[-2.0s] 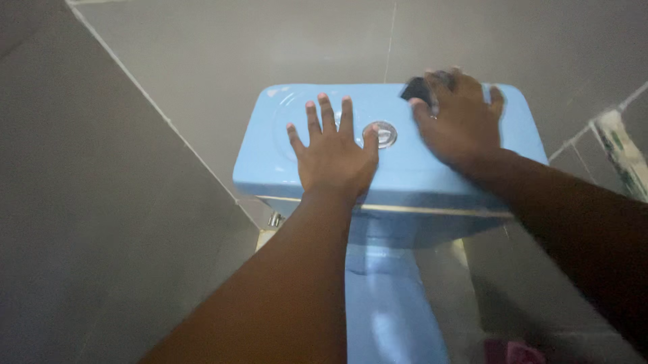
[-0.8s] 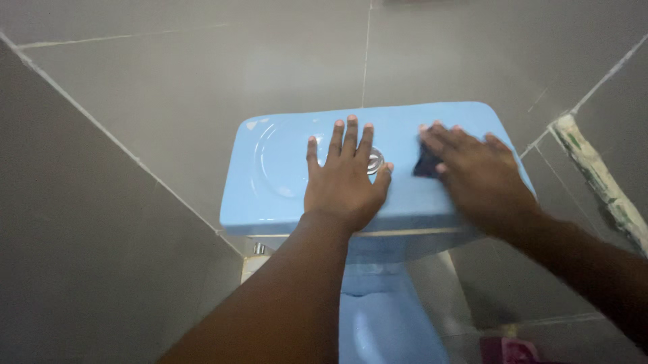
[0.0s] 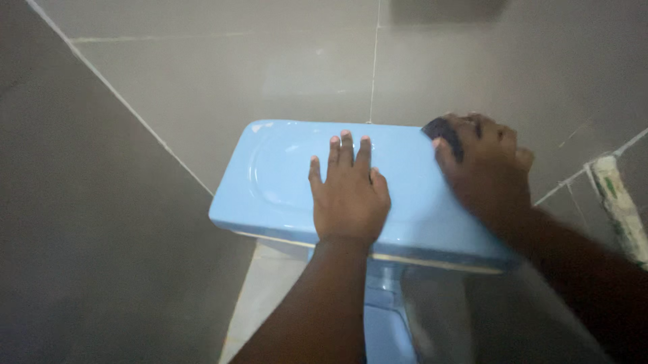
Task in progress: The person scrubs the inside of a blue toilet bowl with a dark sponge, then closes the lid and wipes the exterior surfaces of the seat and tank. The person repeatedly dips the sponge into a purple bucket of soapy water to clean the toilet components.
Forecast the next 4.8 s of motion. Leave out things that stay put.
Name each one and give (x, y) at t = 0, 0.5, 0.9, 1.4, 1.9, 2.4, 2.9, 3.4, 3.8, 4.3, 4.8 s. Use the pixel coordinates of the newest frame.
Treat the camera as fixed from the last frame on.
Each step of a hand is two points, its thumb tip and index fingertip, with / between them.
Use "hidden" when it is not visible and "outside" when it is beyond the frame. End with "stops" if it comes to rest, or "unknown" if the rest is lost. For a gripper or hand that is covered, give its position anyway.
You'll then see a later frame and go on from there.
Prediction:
dark scouring sponge: (451, 136) (449, 133) (463, 147) (475, 138) (478, 145) (432, 146) (423, 159) (415, 144) (400, 180) (392, 167) (418, 191)
left hand: (372, 171)/(360, 137) (374, 171)/(363, 135) (373, 169)/(362, 135) (370, 172)/(359, 139) (367, 173)/(360, 141) (363, 175)/(356, 146) (364, 165)/(351, 147) (363, 155)/(350, 144) (365, 160)/(352, 148) (373, 164)/(350, 148) (391, 168)/(359, 147)
right hand: (437, 150)/(451, 118) (437, 147)/(451, 117) (449, 169)/(462, 135) (465, 142)/(489, 125) (468, 153)/(487, 124) (427, 166)/(435, 129) (424, 185)/(411, 148) (416, 170)/(403, 137) (409, 212)/(392, 177) (387, 209)/(381, 164) (474, 180)/(493, 143)

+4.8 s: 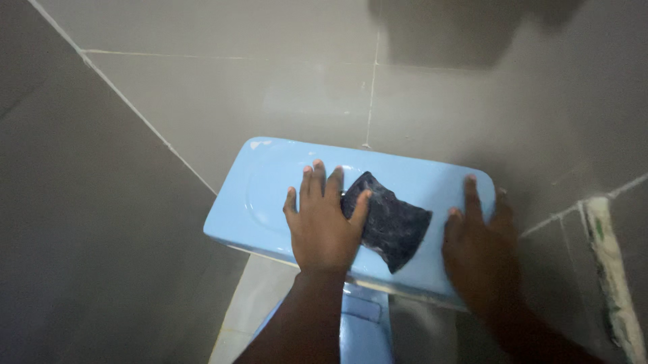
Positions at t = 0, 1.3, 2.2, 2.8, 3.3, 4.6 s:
dark scouring sponge: (388, 220) (422, 214) (335, 204) (319, 213) (304, 203) (311, 165)
left hand: (363, 194)/(335, 169) (441, 210)/(397, 161) (355, 199)/(306, 168) (330, 209)/(290, 176) (318, 203)/(277, 172) (328, 162)/(292, 130)
right hand: (447, 214)/(471, 178) (451, 212)/(470, 172) (446, 213)/(469, 176) (442, 213)/(470, 176) (435, 223)/(465, 179) (412, 239)/(408, 192)

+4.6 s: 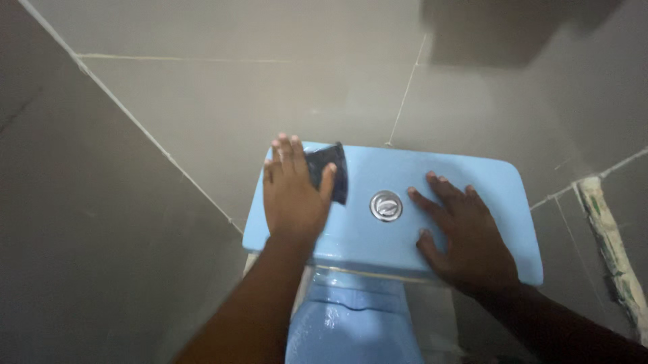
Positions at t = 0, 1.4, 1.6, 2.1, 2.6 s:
dark scouring sponge: (317, 173) (314, 170) (311, 167) (299, 175) (290, 214)
left hand: (334, 169)/(295, 139) (358, 175)/(317, 143) (356, 168)/(310, 147) (340, 177)/(292, 149) (327, 218)/(280, 186)
right hand: (423, 239)/(416, 193) (433, 246)/(421, 192) (432, 245)/(422, 192) (428, 245)/(421, 192) (435, 246)/(427, 196)

